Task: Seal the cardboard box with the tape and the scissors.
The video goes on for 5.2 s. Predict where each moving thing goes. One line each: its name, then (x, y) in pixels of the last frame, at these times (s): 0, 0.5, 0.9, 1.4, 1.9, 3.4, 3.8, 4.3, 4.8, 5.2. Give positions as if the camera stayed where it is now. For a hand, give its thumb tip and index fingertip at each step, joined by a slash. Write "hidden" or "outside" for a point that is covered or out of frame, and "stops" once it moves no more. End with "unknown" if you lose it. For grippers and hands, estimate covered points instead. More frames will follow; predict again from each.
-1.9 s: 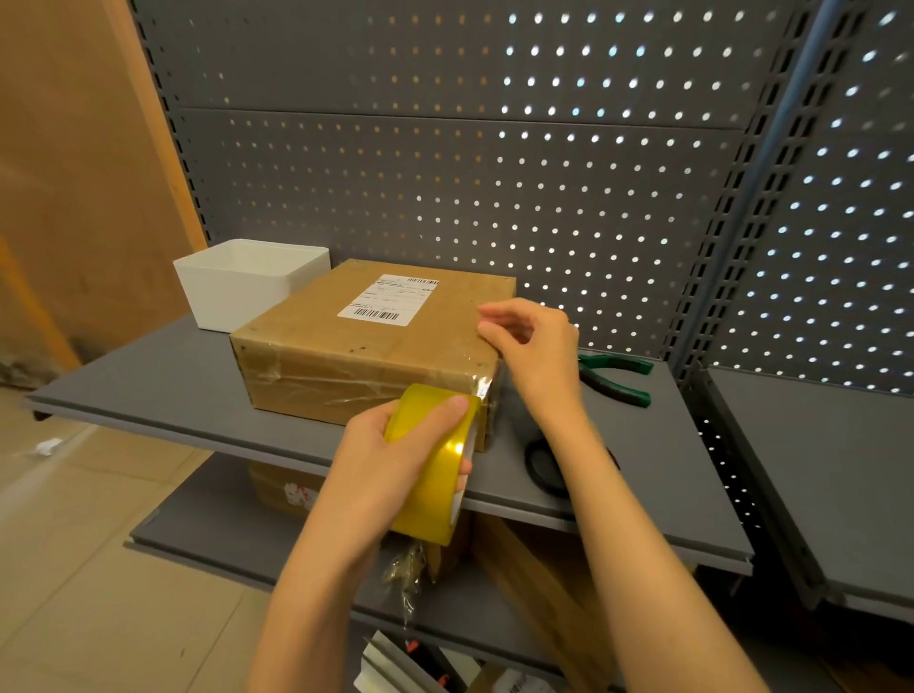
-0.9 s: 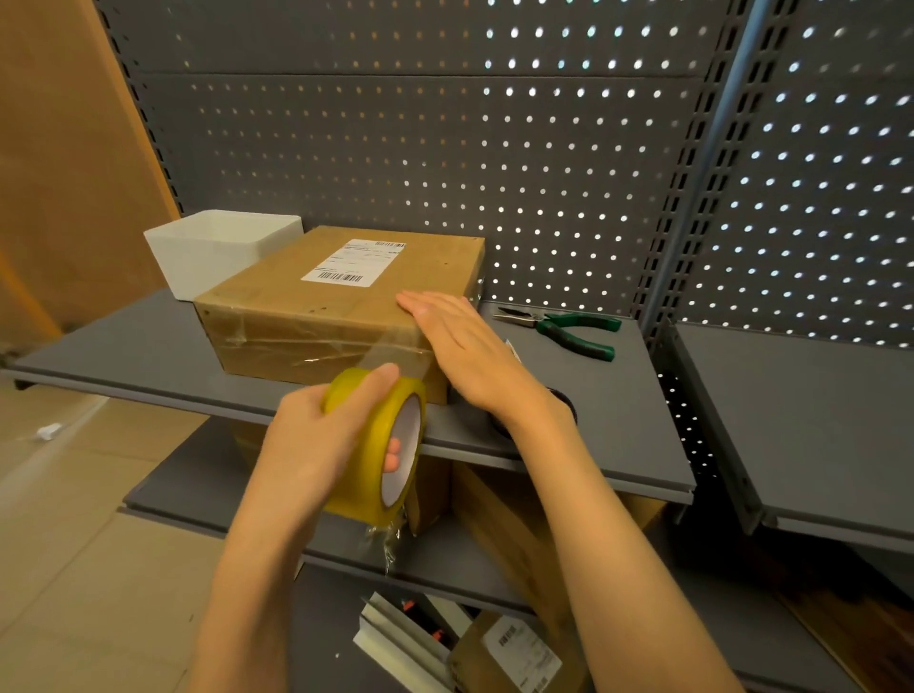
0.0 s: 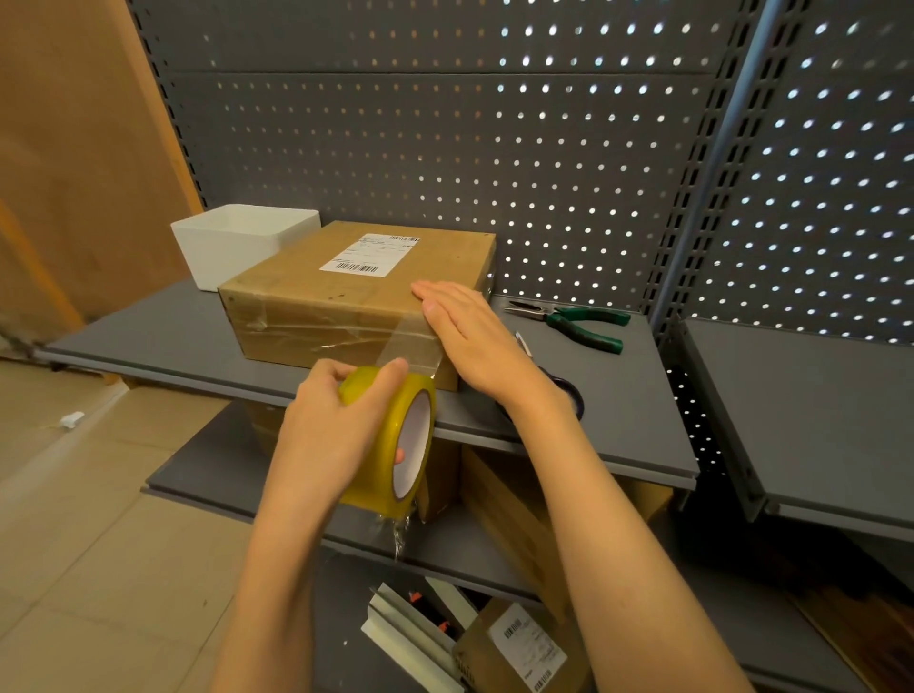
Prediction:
black-handled scissors: (553, 389) (553, 389) (553, 389) (553, 389) (553, 389) (505, 369) (537, 408) (539, 423) (496, 412) (477, 403)
left hand: (404, 351)/(374, 373) (400, 343)/(389, 344) (394, 339)/(390, 336) (404, 339)/(403, 347) (396, 341)/(405, 348) (391, 328)/(396, 347) (388, 331)/(394, 349) stops
right hand: (430, 298)/(414, 280) (428, 298)/(414, 280) (429, 299)/(415, 279) (428, 300)/(416, 278) (427, 298)/(415, 277) (471, 401)/(518, 379) (512, 447)/(548, 414) (521, 463)/(554, 429) (476, 442)/(510, 420) (461, 428)/(489, 418)

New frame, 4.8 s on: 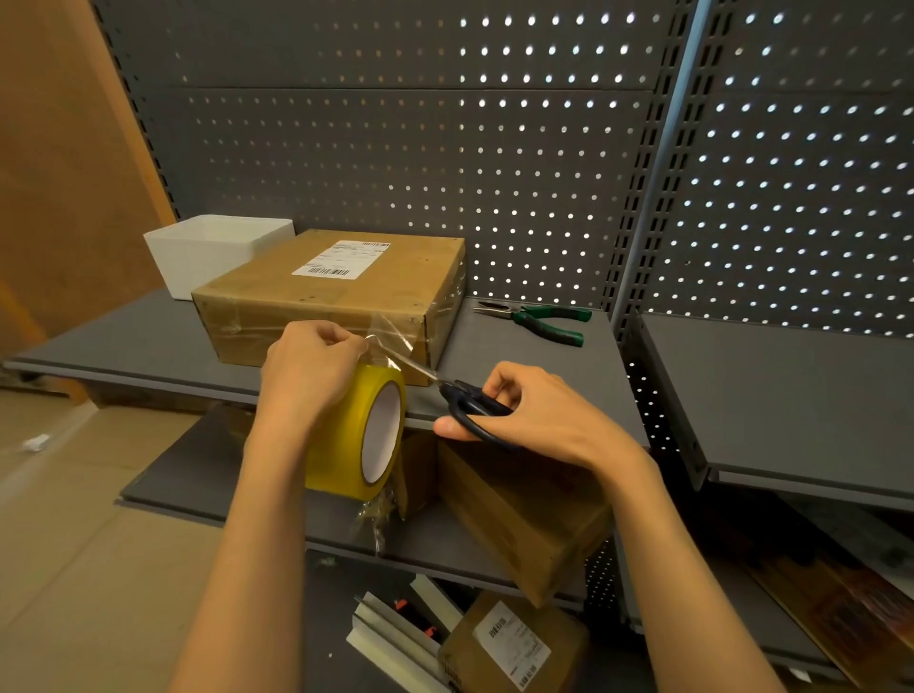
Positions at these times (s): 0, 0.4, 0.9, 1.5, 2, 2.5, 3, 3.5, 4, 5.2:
yellow tape roll: (357, 430) (357, 430) (353, 432) (352, 438) (346, 457) (326, 438) (318, 419) (272, 402) (131, 341) (127, 320)
black-handled scissors: (458, 396) (441, 388) (444, 389) (443, 399) (435, 407) (511, 342) (510, 377) (506, 375) (490, 367) (490, 367)
left hand: (360, 330)/(368, 346) (355, 332)/(364, 350) (353, 334)/(340, 368) (351, 344)/(338, 378) (342, 365)/(345, 381) (319, 349)/(322, 363) (331, 344)/(317, 342) (283, 330)/(283, 328) (145, 272)/(153, 272) (197, 318)/(186, 298)
right hand: (440, 422)/(475, 406) (427, 410)/(456, 406) (428, 410)/(462, 409) (429, 420)/(463, 420) (422, 434)/(457, 423) (489, 355)/(522, 362) (515, 380)/(529, 364) (507, 368)/(522, 360) (478, 292)/(478, 292) (436, 267)/(430, 276)

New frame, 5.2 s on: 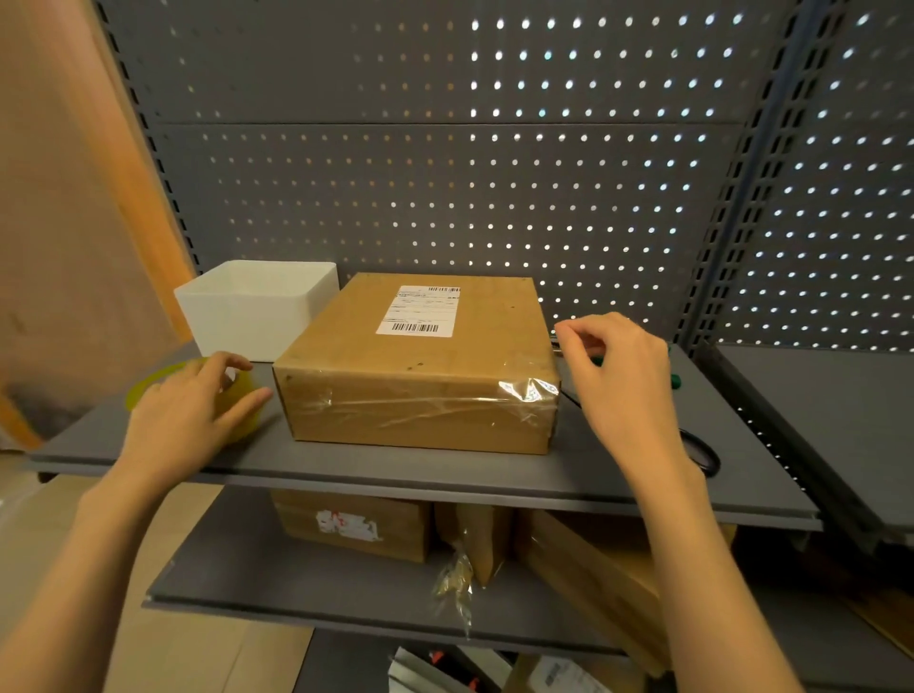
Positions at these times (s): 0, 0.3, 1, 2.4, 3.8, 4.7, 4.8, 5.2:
square cardboard box with shipping label: (417, 359) (417, 359) (417, 359) (417, 359) (460, 262) (456, 257) (466, 257) (447, 221)
left hand: (260, 389)/(242, 367) (331, 315)/(343, 288) (521, 351)/(527, 362) (526, 406)/(520, 343) (230, 296)/(212, 289) (342, 319)/(328, 274) (315, 305)/(315, 270) (379, 318)/(294, 306)
right hand: (568, 326)/(554, 334) (562, 327)/(531, 323) (572, 345)/(539, 339) (536, 391)/(562, 330) (551, 327)/(572, 296) (636, 313)/(612, 297) (644, 320)/(625, 304) (601, 343)/(608, 313)

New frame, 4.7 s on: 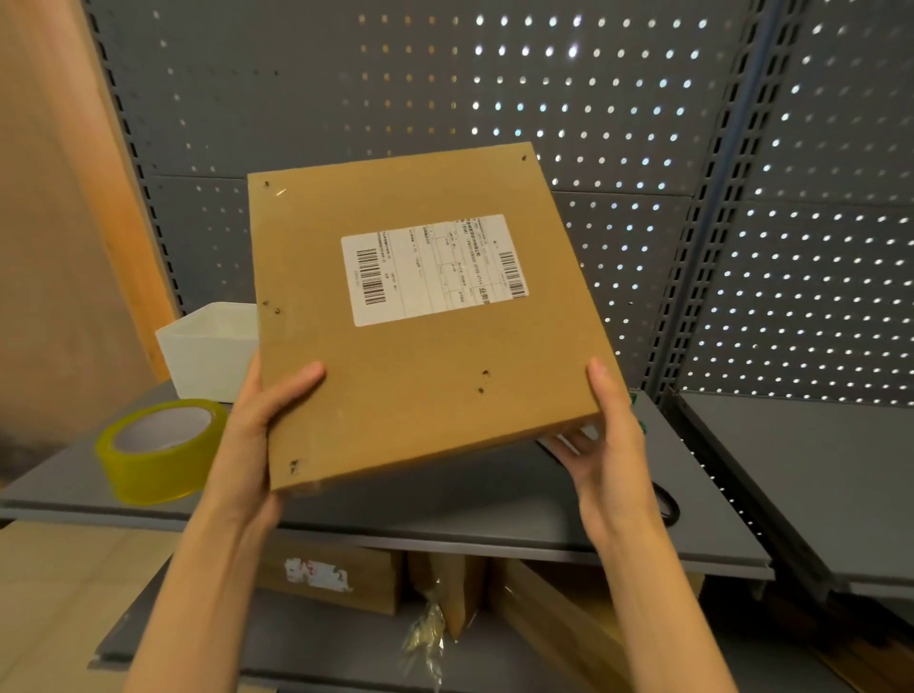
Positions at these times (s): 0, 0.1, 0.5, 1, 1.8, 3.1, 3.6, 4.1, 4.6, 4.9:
yellow tape roll: (164, 450) (164, 450) (164, 450) (164, 450) (164, 450) (164, 450) (166, 440) (121, 428) (161, 446) (179, 449)
square cardboard box with shipping label: (428, 314) (437, 315) (420, 284) (400, 304) (397, 403) (381, 408) stops
left hand: (318, 372)/(308, 327) (293, 358)/(296, 322) (353, 373)/(273, 355) (370, 392)/(314, 366) (294, 407)/(271, 413) (197, 429)/(179, 394) (203, 440)/(185, 434) (171, 407)/(187, 408) (196, 446)/(222, 433) (216, 458)/(236, 432)
right hand: (591, 371)/(573, 353) (600, 377)/(586, 359) (559, 398)/(570, 367) (503, 423)/(532, 373) (505, 417)/(492, 415) (463, 390)/(465, 377) (339, 401)/(335, 394) (209, 369)/(209, 328) (217, 382)/(206, 355) (255, 380)/(234, 360)

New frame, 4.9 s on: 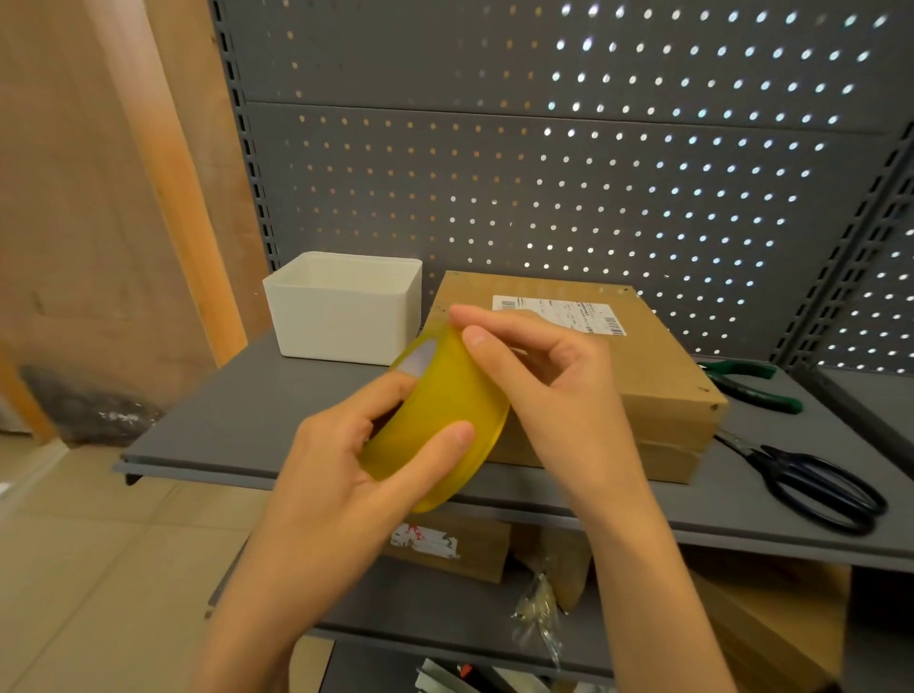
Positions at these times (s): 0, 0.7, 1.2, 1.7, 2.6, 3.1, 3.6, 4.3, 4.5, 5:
yellow tape roll: (436, 417) (442, 428) (412, 434) (407, 437) (430, 487) (526, 496) (675, 495) (648, 487) (654, 462) (652, 467)
left hand: (478, 429)/(481, 397) (472, 419)/(460, 424) (437, 389)/(433, 382) (438, 401)/(429, 413) (471, 450)/(457, 455) (563, 489)/(547, 449) (718, 419)/(647, 437) (668, 381)/(619, 434) (667, 371)/(615, 423) (648, 388)/(640, 412)
right hand: (467, 336)/(443, 311) (444, 346)/(440, 316) (444, 336)/(429, 311) (422, 374)/(422, 339) (445, 407)/(438, 403) (518, 399)/(520, 402) (644, 341)/(642, 350) (582, 324)/(582, 329) (576, 316)/(580, 322) (562, 346)/(571, 330)

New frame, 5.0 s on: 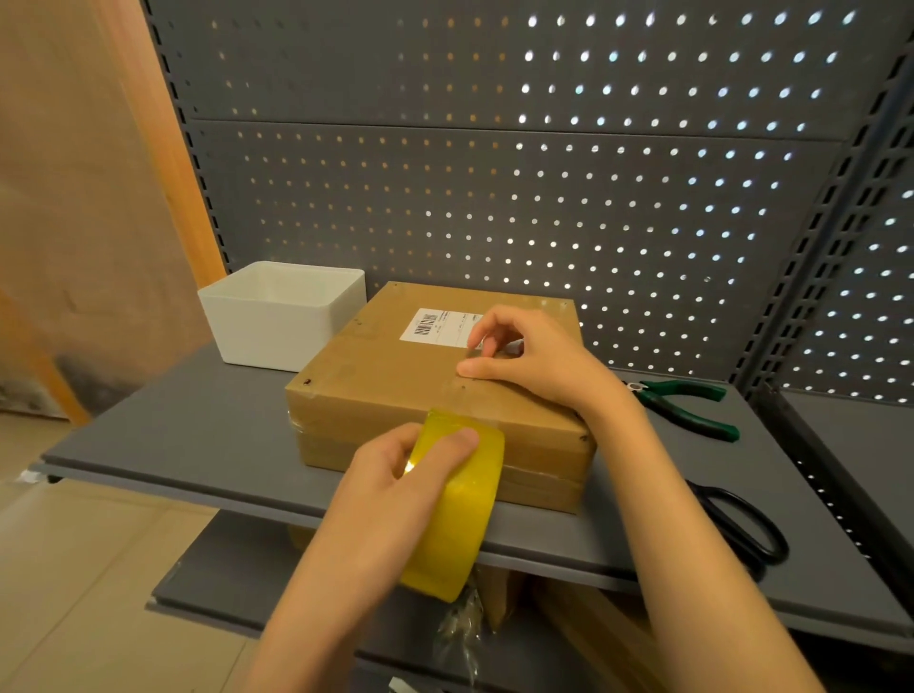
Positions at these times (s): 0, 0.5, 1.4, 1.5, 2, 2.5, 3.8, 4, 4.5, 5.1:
yellow tape roll: (450, 504) (451, 505) (447, 535) (453, 540) (436, 549) (428, 562) (429, 563) (430, 564) (427, 560) (418, 552)
black-handled scissors: (724, 517) (724, 517) (724, 517) (724, 517) (724, 517) (724, 517) (673, 492) (672, 492) (659, 444) (639, 536)
left hand: (476, 420)/(484, 442) (477, 416)/(488, 441) (460, 435)/(472, 483) (460, 448)/(472, 480) (449, 453)/(455, 495) (456, 458)/(453, 507) (449, 452)/(444, 514) (446, 454)/(438, 517) (440, 457)/(409, 483) (443, 432)/(423, 438)
right hand: (452, 366)/(464, 350) (465, 345)/(450, 358) (455, 390)/(435, 370) (453, 388)/(432, 370) (459, 390)/(436, 373) (462, 383)/(440, 362) (689, 494)/(710, 495) (686, 502)/(708, 496) (630, 512)/(658, 451) (637, 625)/(651, 528)

